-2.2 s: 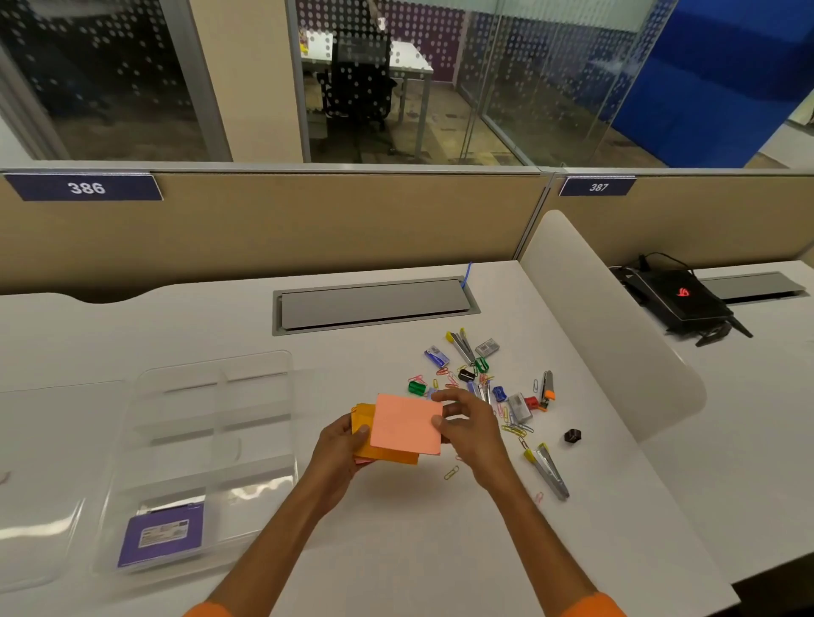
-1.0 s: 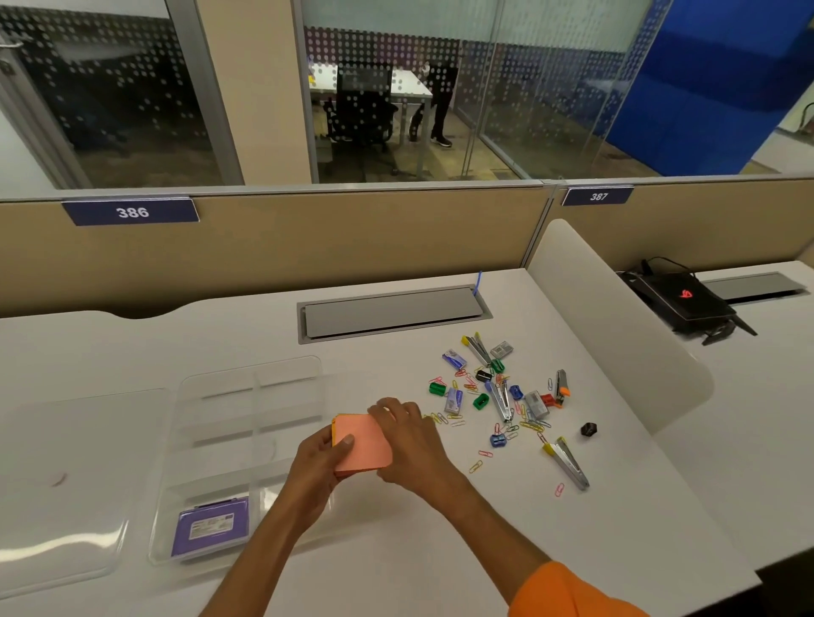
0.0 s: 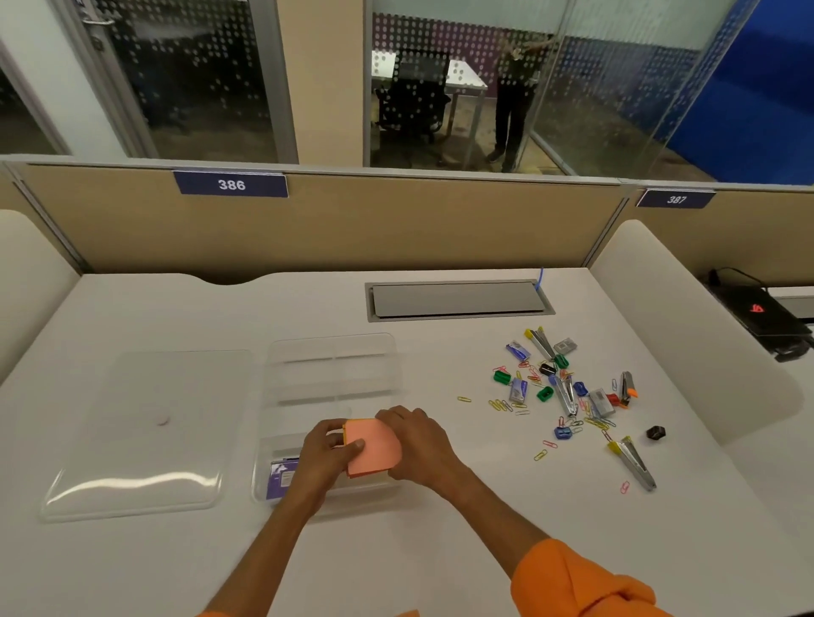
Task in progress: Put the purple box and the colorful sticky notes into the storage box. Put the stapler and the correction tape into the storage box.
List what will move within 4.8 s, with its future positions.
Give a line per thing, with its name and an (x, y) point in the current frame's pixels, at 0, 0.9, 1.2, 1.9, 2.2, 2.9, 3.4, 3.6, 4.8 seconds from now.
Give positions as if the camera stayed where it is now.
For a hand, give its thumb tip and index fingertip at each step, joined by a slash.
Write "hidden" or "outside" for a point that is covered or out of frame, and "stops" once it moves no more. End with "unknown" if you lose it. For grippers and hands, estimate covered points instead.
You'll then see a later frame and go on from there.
blue-tipped metal stapler: (563, 393) (563, 393) (563, 393) (563, 393) (563, 393) (563, 393) (562, 390) (566, 391) (591, 376)
left hand: (364, 443)/(347, 425) (366, 459)/(347, 424) (350, 434)/(340, 411) (450, 414)/(436, 386) (504, 413)/(492, 383) (540, 396)/(530, 369) (525, 395)/(510, 373) (526, 390)/(514, 371) (534, 380)/(522, 368)
right hand: (390, 472)/(379, 415) (416, 478)/(428, 409) (419, 459)/(433, 404) (499, 424)/(510, 397) (550, 430)/(562, 406) (569, 401)/(582, 398) (564, 395)/(580, 395) (570, 398)/(581, 398) (602, 382)/(604, 370)

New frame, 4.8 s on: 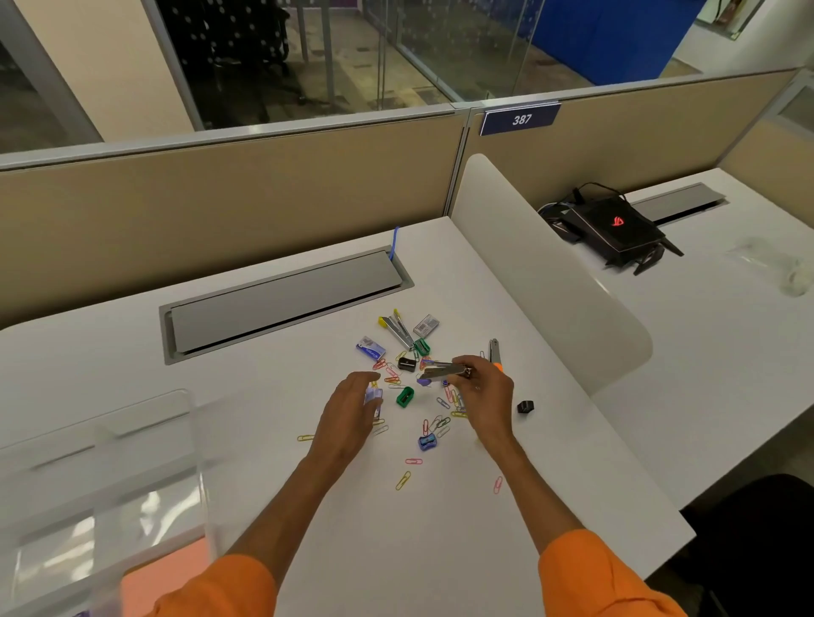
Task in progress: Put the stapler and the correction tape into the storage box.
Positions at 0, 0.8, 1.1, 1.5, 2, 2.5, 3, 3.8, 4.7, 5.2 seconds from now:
blue-tipped metal stapler: (445, 370) (402, 379) (408, 366) (420, 377) (430, 382) (415, 387) (302, 455) (83, 550) outside outside
yellow-tipped metal stapler: (397, 329) (397, 329) (397, 329) (398, 331) (399, 334) (377, 344) (208, 436) (61, 533) (21, 555) (21, 555)
left hand: (380, 395)/(370, 378) (405, 394)/(390, 350) (403, 362)/(398, 329) (379, 339)/(401, 313) (380, 343)/(397, 321) (361, 348)/(369, 334) (185, 443)/(187, 430) (42, 588)/(22, 553) outside outside
right hand: (455, 377)/(457, 361) (415, 387)/(420, 366) (416, 382)/(421, 361) (429, 389)/(436, 370) (444, 393)/(444, 380) (428, 400)/(423, 386) (329, 457)/(315, 445) (112, 545)/(113, 524) (16, 574)/(22, 544) (43, 570)/(48, 563)

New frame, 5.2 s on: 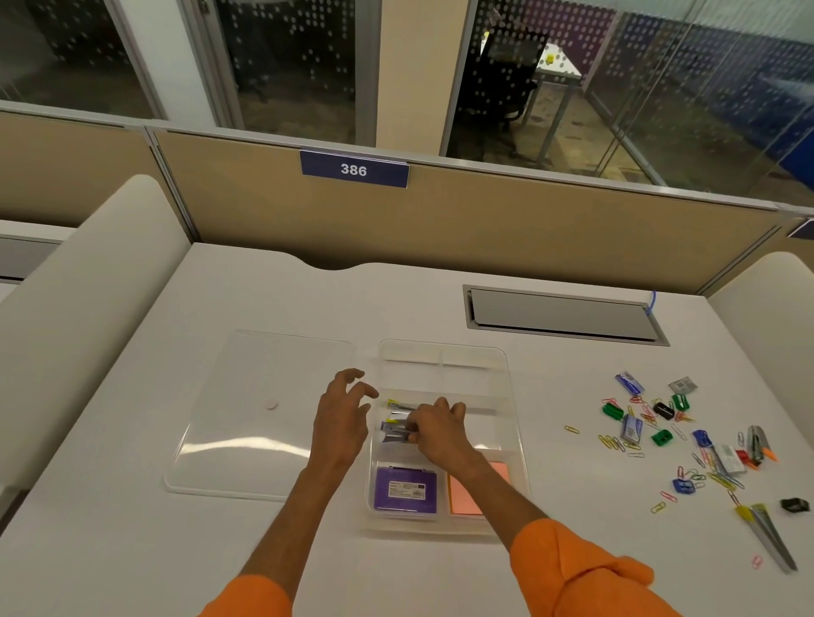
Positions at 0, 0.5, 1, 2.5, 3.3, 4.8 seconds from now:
yellow-tipped metal stapler: (766, 533) (766, 533) (766, 533) (759, 522) outside (764, 474)
orange-tipped metal stapler: (759, 445) (759, 445) (759, 445) (759, 445) (773, 448) (746, 429)
left hand: (367, 409)/(374, 397) (411, 398)/(394, 369) (504, 404)/(485, 373) (713, 451)/(698, 418) (784, 447)/(763, 441) (719, 439)/(708, 423)
right hand: (414, 428)/(410, 426) (450, 404)/(457, 389) (573, 416)/(566, 403) (754, 516)/(770, 519) outside (755, 477)/(757, 458)

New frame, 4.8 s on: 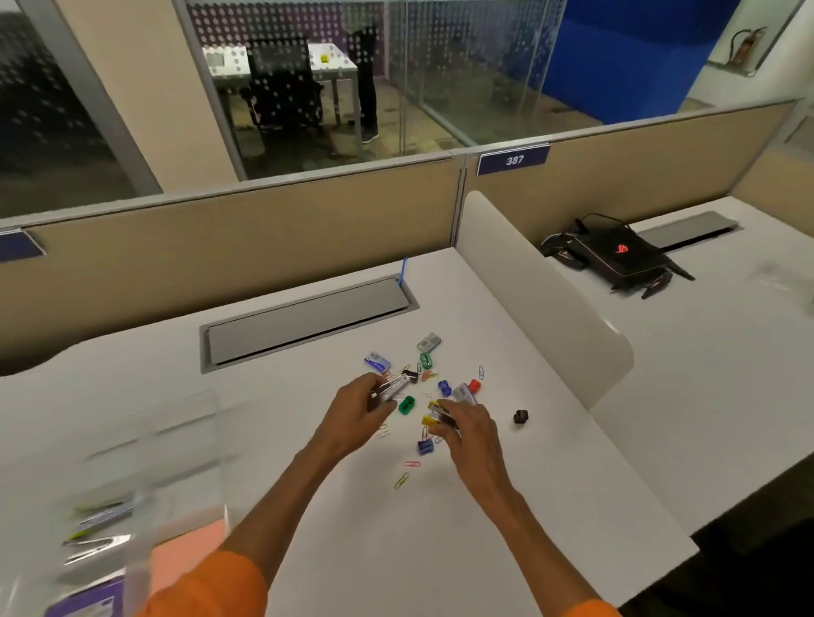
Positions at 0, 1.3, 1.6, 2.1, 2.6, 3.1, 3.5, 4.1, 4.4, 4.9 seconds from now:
yellow-tipped metal stapler: (440, 416) (107, 503) (103, 514) (52, 530) (71, 532) (94, 528) stops
orange-tipped metal stapler: (392, 388) (119, 504) (128, 500) (95, 514) stops
left hand: (394, 402)/(388, 389) (67, 576)/(79, 532) (89, 565)/(92, 528) outside (12, 539)/outside (18, 505)/(25, 471) (98, 470)/(102, 436) (282, 433)/(278, 403) (347, 434)/(345, 398) (375, 428)/(374, 386)
right hand: (432, 423)/(437, 402) (109, 516)/(118, 489) (97, 528)/(108, 499) (51, 539)/(62, 520) (64, 555)/(72, 533) (99, 477)/(128, 434) (178, 450)/(211, 410) (365, 425)/(376, 396) (432, 422)/(437, 392) (475, 416)/(464, 374)

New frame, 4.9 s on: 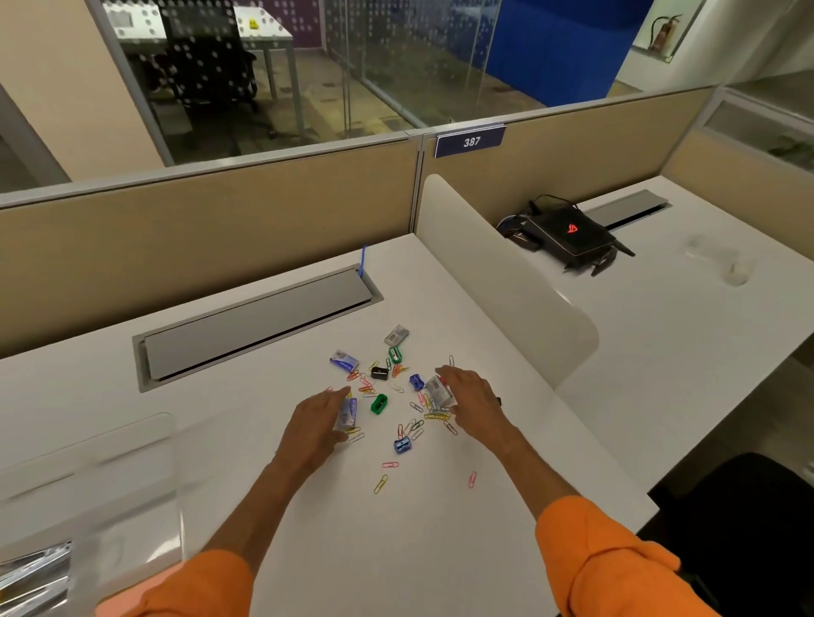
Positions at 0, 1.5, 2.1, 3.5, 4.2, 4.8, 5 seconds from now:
small blue and white box: (347, 413) (300, 406) (118, 509) (120, 544) stops
small grey and white box: (439, 392) (366, 390) (183, 482) hidden (162, 526) stops
left hand: (352, 432)/(347, 388) (310, 421)/(295, 375) (120, 534)/(92, 479) (239, 428)/(233, 396) (343, 369)/(325, 346) (362, 356)/(331, 347) (360, 358)/(333, 347)
right hand: (454, 409)/(440, 367) (364, 408)/(353, 373) (166, 514)/(155, 471) (315, 404)/(317, 366) (393, 347)/(402, 325) (384, 342)/(406, 326) (387, 342)/(406, 328)

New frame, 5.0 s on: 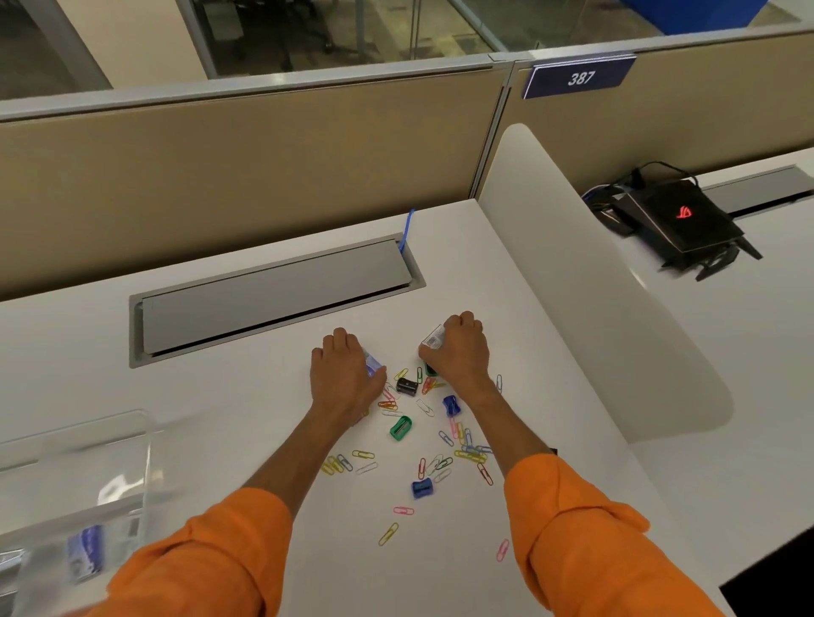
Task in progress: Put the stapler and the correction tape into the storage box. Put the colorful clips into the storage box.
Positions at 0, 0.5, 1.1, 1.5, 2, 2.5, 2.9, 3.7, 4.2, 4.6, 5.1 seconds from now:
small blue and white box: (371, 365) (352, 375) (208, 448) (58, 539) (61, 555) (78, 555) stops
small grey and white box: (435, 337) (400, 357) (273, 419) (131, 501) (125, 529) (115, 528) stops
left hand: (386, 364)/(355, 344) (368, 382)/(340, 353) (218, 479)/(189, 442) (49, 598)/(19, 553) outside/(24, 563) outside/(2, 531) outside (271, 512)/(268, 470) (333, 462)/(338, 425) (340, 436)/(347, 402) (347, 430)/(347, 405)
right hand: (422, 348)/(448, 331) (382, 375)/(405, 341) (240, 466)/(261, 414) (61, 579)/(95, 508) (44, 613)/(79, 542) (57, 603)/(71, 518) (96, 564)/(110, 494) (348, 502)/(365, 452) (423, 471)/(437, 432) (392, 450)/(417, 416) (390, 441)/(410, 418)

